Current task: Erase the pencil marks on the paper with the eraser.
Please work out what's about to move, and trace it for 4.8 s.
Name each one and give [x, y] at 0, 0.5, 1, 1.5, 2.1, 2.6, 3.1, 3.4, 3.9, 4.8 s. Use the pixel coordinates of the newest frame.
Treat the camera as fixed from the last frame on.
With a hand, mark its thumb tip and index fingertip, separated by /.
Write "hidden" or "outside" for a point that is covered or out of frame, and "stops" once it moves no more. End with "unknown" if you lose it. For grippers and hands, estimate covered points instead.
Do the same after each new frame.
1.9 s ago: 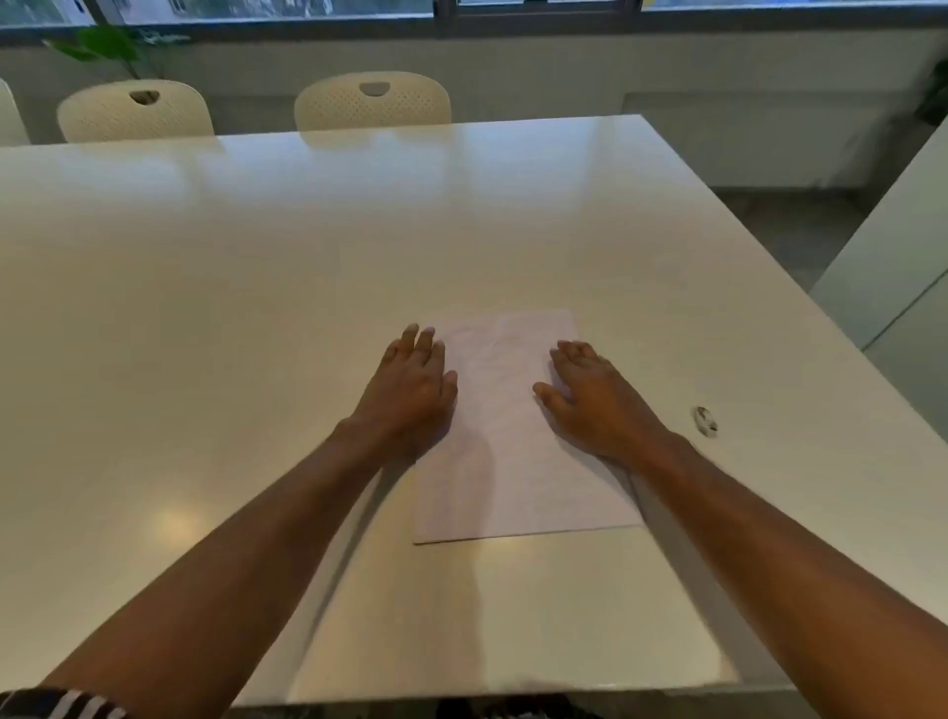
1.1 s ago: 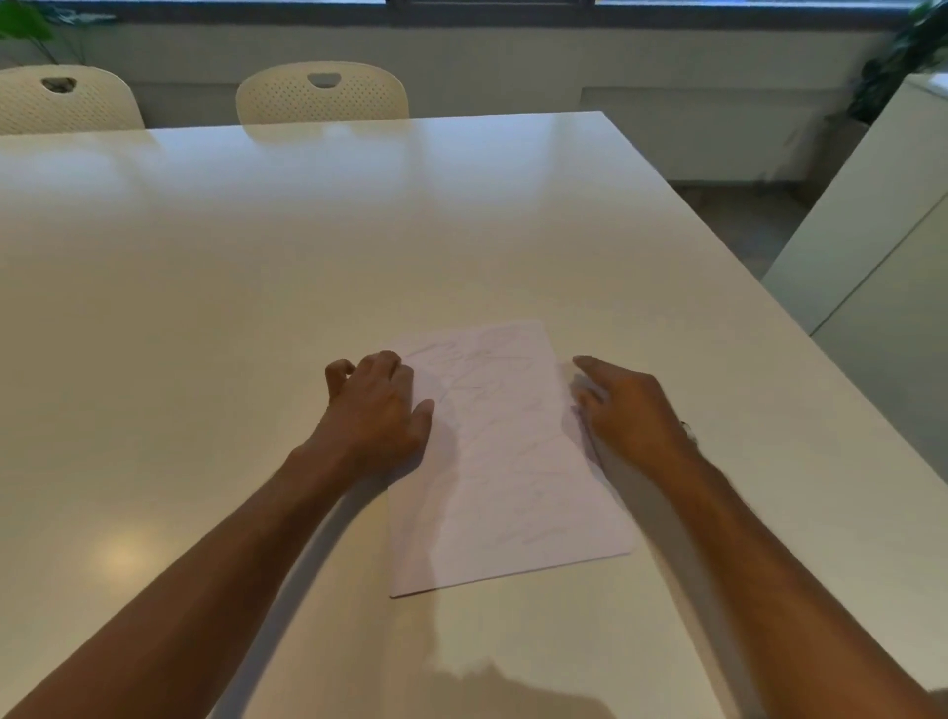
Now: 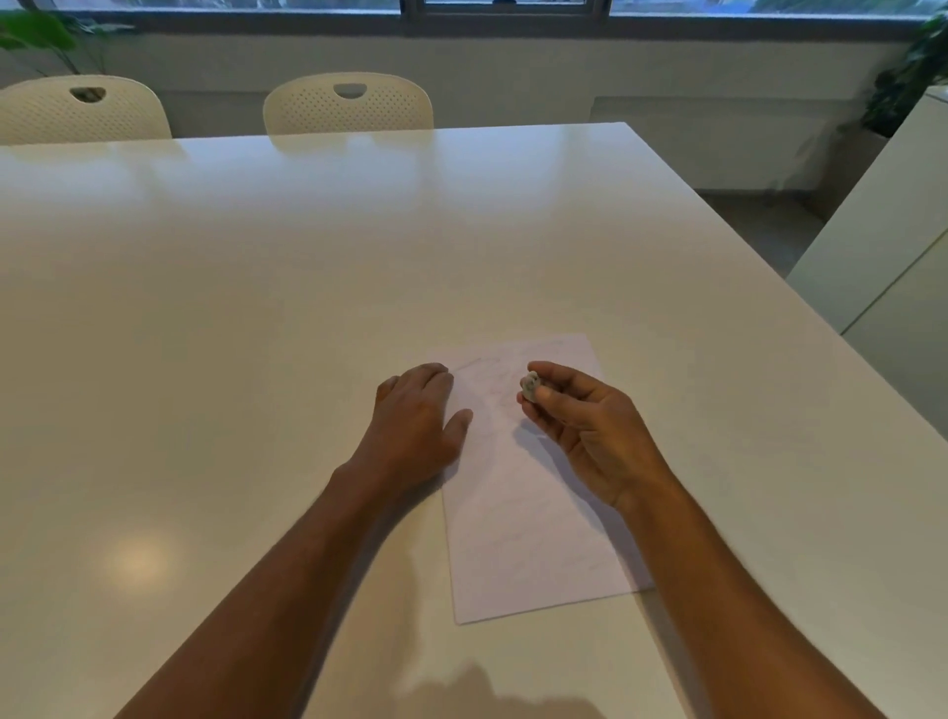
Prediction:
small white eraser: [530, 385] [526, 388] [515, 368] [480, 359] [484, 356] [474, 359] [453, 371] [452, 367] [469, 365] [487, 367]
left hand: [464, 411]/[450, 383] [468, 410]/[450, 375] [460, 401]/[447, 369] [457, 401]/[437, 352] stops
right hand: [536, 394]/[529, 370] [532, 391]/[518, 370] [525, 367]/[515, 365] [476, 356]/[474, 357] [480, 348]/[481, 354] [471, 353]/[473, 363] [449, 369]/[452, 383] [448, 364]/[451, 377] [464, 361]/[468, 378] [483, 364]/[485, 377]

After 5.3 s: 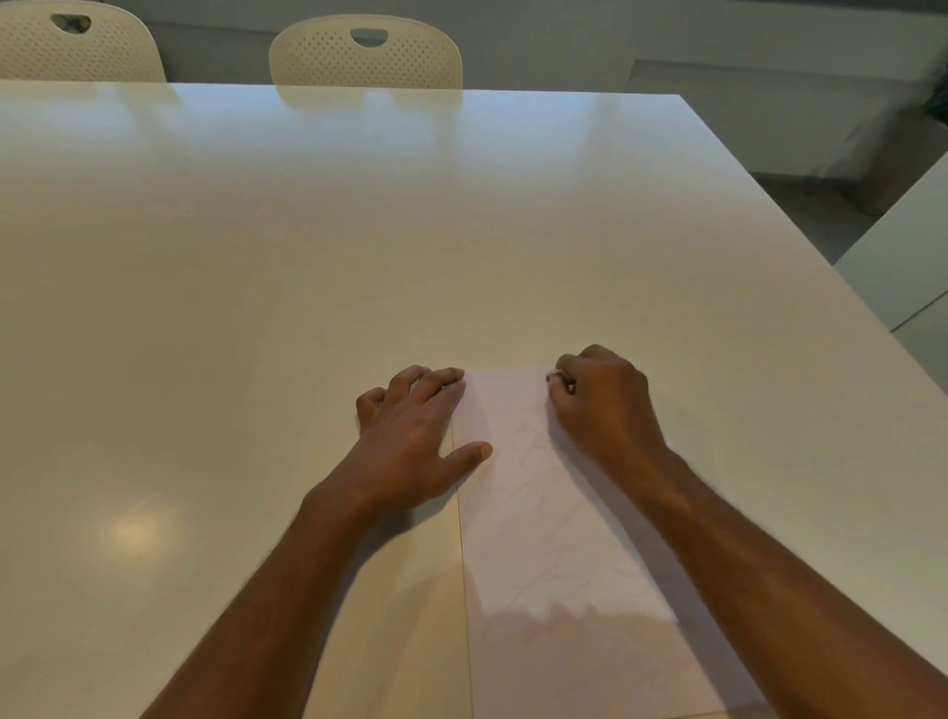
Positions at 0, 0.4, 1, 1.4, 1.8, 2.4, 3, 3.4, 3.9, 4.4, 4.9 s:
small white eraser: [558, 378] [544, 391] [514, 390] [483, 393] [532, 368] [563, 379] [563, 378] [583, 378] [552, 398] [608, 364] [574, 376]
left hand: [485, 441]/[465, 375] [484, 441]/[464, 374] [486, 441]/[464, 376] [485, 441]/[464, 376] [485, 443]/[465, 377] [486, 442]/[466, 377] [547, 459]/[525, 401] [552, 458]/[525, 395] stops
right hand: [563, 374]/[563, 389] [545, 393]/[547, 406] [511, 388]/[514, 403] [484, 396]/[487, 408] [536, 364]/[537, 379] [569, 379]/[571, 394] [563, 380]/[559, 391] [585, 373]/[590, 397] [557, 399]/[561, 423] [620, 360]/[623, 383] [579, 379]/[582, 398]

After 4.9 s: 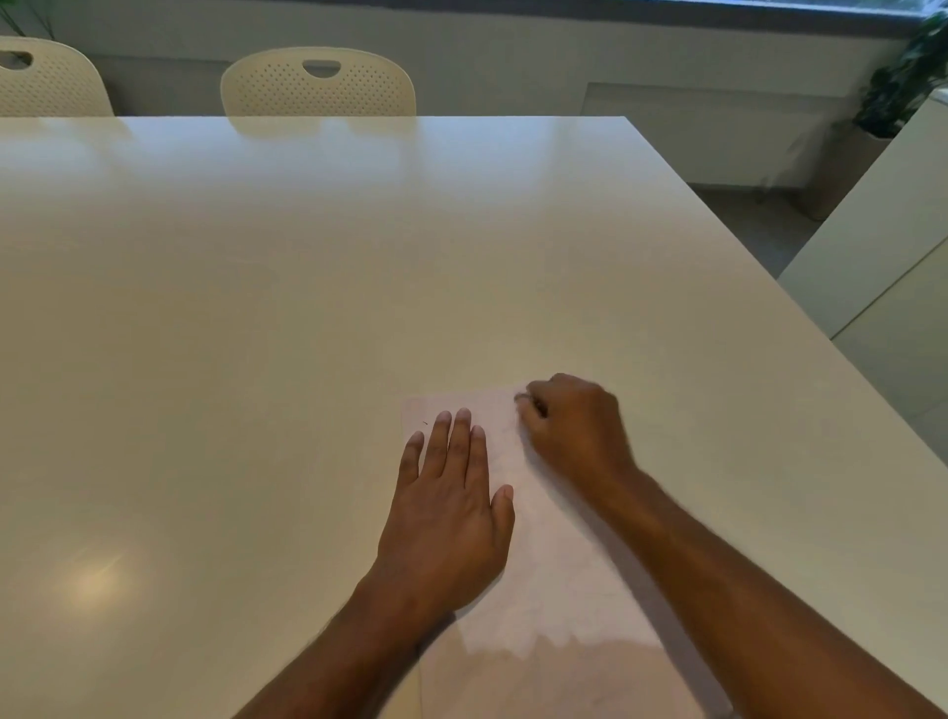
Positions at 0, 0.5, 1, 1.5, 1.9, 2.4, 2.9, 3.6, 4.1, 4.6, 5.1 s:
small white eraser: [524, 396] [526, 393] [568, 381] [520, 417] [549, 398] [545, 409] [565, 393] [570, 394] [541, 423] [554, 412] [513, 426]
right hand: [529, 398]/[533, 417] [530, 394]/[535, 416] [576, 379]/[582, 399] [526, 420]/[534, 443] [555, 400]/[562, 421] [549, 409]/[556, 432] [574, 395]/[582, 418] [579, 392]/[585, 415] [544, 426]/[551, 445] [558, 412]/[566, 434] [515, 425]/[522, 444]

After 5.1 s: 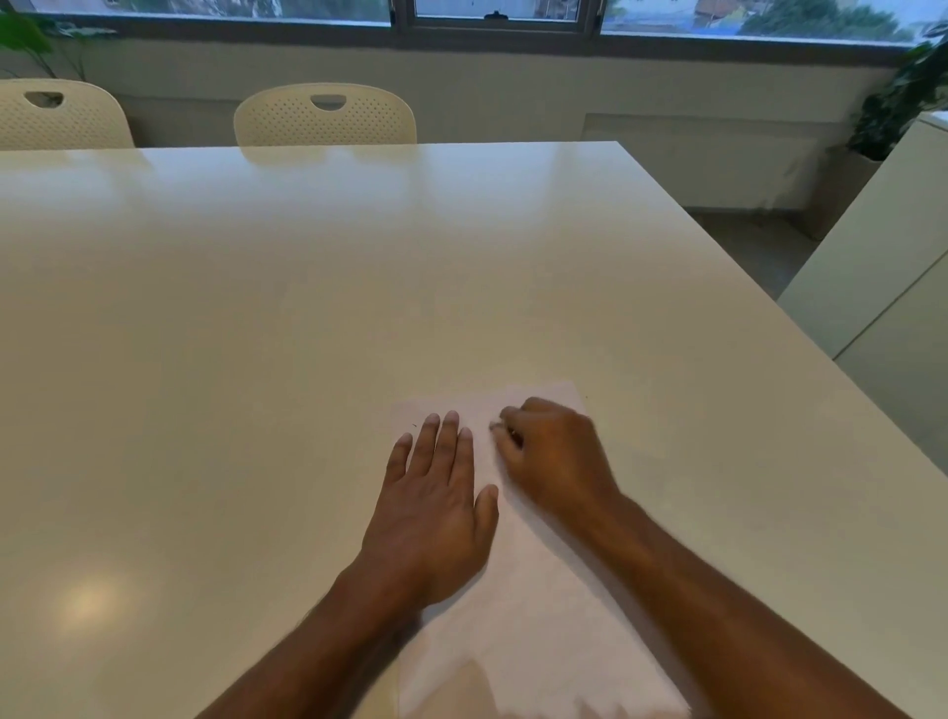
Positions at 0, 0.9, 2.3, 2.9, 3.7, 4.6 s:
small white eraser: [499, 426] [500, 431] [504, 444] [535, 426] [520, 430] [501, 431]
right hand: [501, 425]/[509, 444] [505, 434]/[514, 456] [510, 453]/[522, 473] [539, 432]/[549, 451] [525, 431]/[534, 453] [504, 430]/[500, 440]

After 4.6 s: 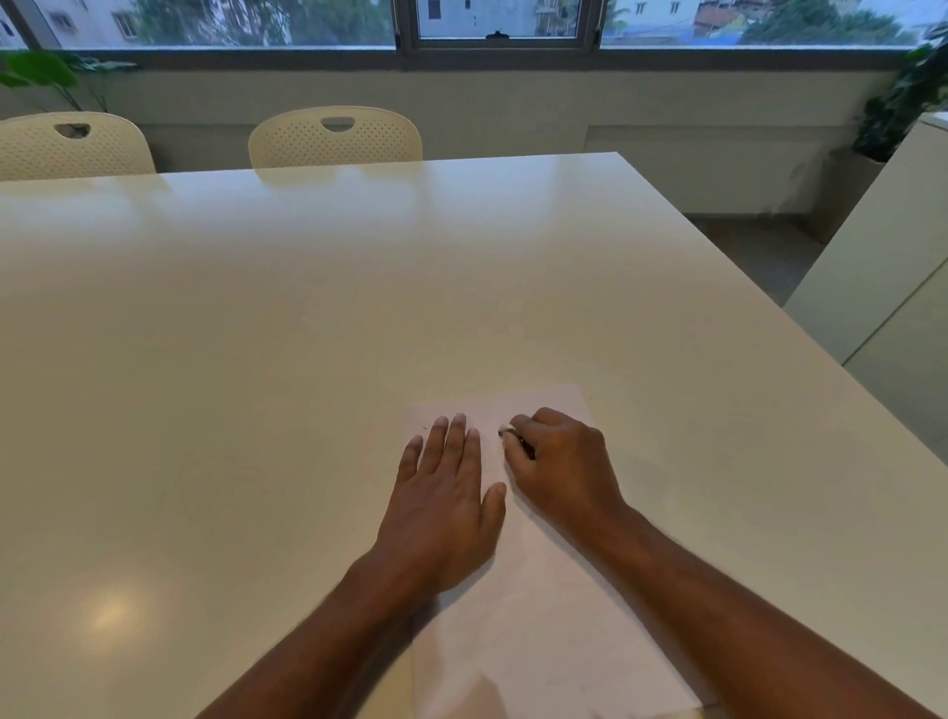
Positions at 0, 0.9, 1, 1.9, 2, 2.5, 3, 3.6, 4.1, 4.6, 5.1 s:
small white eraser: [508, 431] [460, 452] [503, 416] [434, 460] [473, 423] [430, 453] [452, 423] [457, 418] [411, 460] [462, 415] [435, 454]
left hand: [498, 477]/[473, 417] [447, 489]/[423, 412] stops
right hand: [510, 431]/[507, 441] [462, 450]/[467, 469] [507, 417]/[511, 434] [437, 460]/[445, 481] [473, 417]/[475, 434] [427, 455]/[435, 474] [448, 416]/[451, 426] [452, 410]/[457, 421] [410, 467]/[417, 478] [459, 407]/[467, 422] [435, 450]/[445, 470]

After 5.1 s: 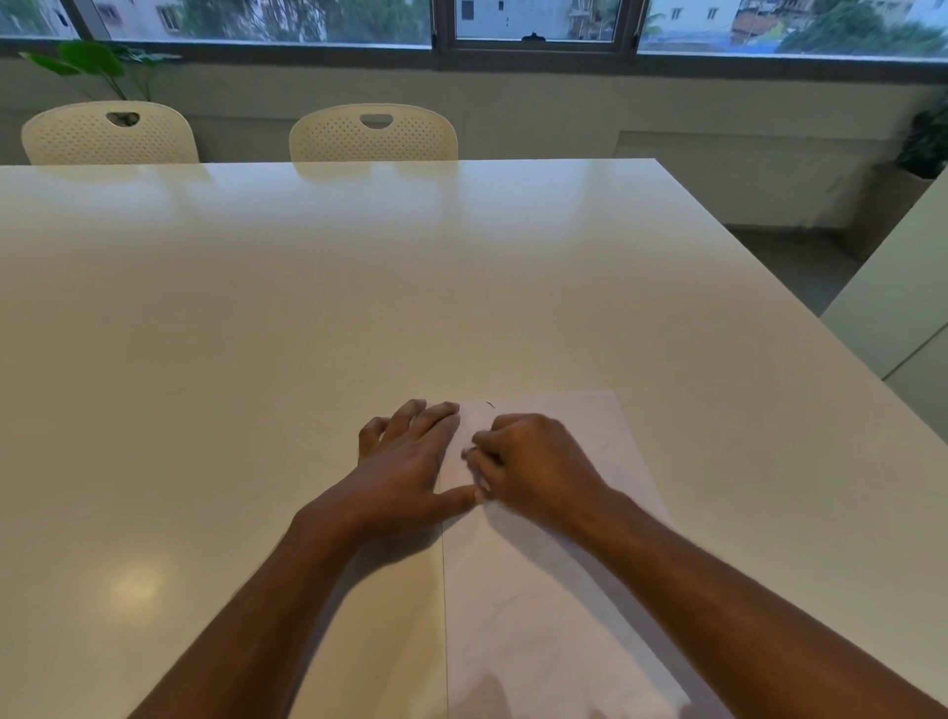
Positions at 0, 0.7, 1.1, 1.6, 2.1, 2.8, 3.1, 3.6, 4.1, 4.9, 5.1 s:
small white eraser: [471, 452] [499, 445] [547, 418] [502, 450] [535, 431] [537, 433] [537, 432] [476, 481] [488, 436] [484, 449] [470, 469]
left hand: [482, 486]/[458, 407] [482, 487]/[456, 408] [480, 486]/[456, 407] [481, 489]/[457, 407] [468, 440]/[465, 405] [470, 419]/[472, 421] [468, 502]/[458, 420] [466, 517]/[451, 423] stops
right hand: [472, 448]/[480, 469] [500, 443]/[507, 460] [551, 413]/[558, 430] [508, 455]/[519, 478] [539, 431]/[536, 443] [543, 430]/[551, 455] [541, 430]/[544, 450] [474, 478]/[481, 496] [487, 432]/[491, 446] [481, 443]/[489, 462] [472, 471]/[482, 491]

